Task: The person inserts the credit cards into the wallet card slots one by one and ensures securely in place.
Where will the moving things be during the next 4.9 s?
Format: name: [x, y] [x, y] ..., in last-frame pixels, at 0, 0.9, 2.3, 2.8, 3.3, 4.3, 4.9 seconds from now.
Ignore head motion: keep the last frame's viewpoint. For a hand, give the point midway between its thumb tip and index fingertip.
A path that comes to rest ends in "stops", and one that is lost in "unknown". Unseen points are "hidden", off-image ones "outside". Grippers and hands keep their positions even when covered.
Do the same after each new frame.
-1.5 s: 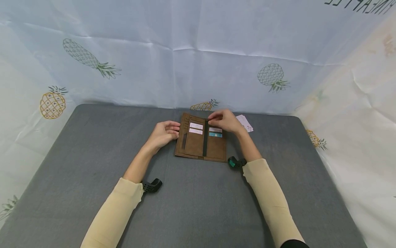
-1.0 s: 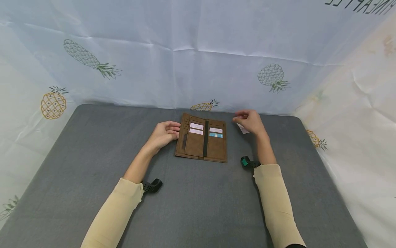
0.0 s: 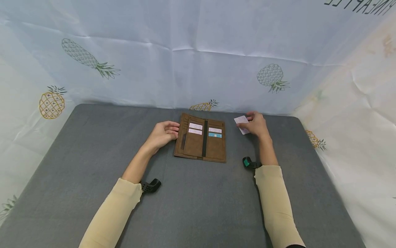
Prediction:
pink patterned credit card: [242, 122] [241, 119] [216, 118] [216, 119] [216, 120] [215, 122] [215, 123]
right hand: [243, 119] [246, 110] [220, 110] [220, 112] [220, 115] [218, 120] [218, 124]

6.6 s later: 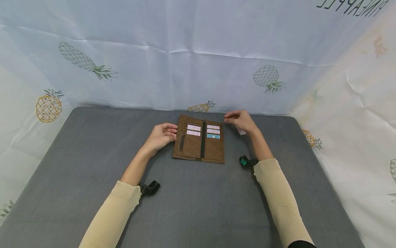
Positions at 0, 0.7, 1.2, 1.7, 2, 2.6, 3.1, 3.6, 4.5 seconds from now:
pink patterned credit card: [241, 130] [241, 126] [241, 124] [231, 119] [220, 116] [204, 115] [200, 116] [197, 116] [195, 119]
right hand: [226, 119] [241, 121] [241, 117] [231, 110] [222, 107] [208, 107] [203, 108] [200, 109] [198, 115]

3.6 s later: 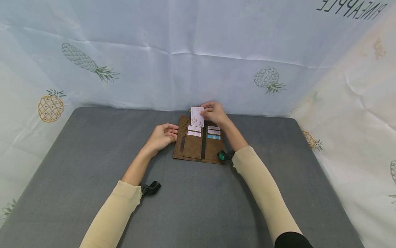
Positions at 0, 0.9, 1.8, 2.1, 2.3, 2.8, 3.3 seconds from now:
pink patterned credit card: [197, 117] [196, 120] [195, 123] stops
right hand: [200, 110] [199, 116] [199, 123] [198, 124] [199, 125] [199, 123] [218, 117]

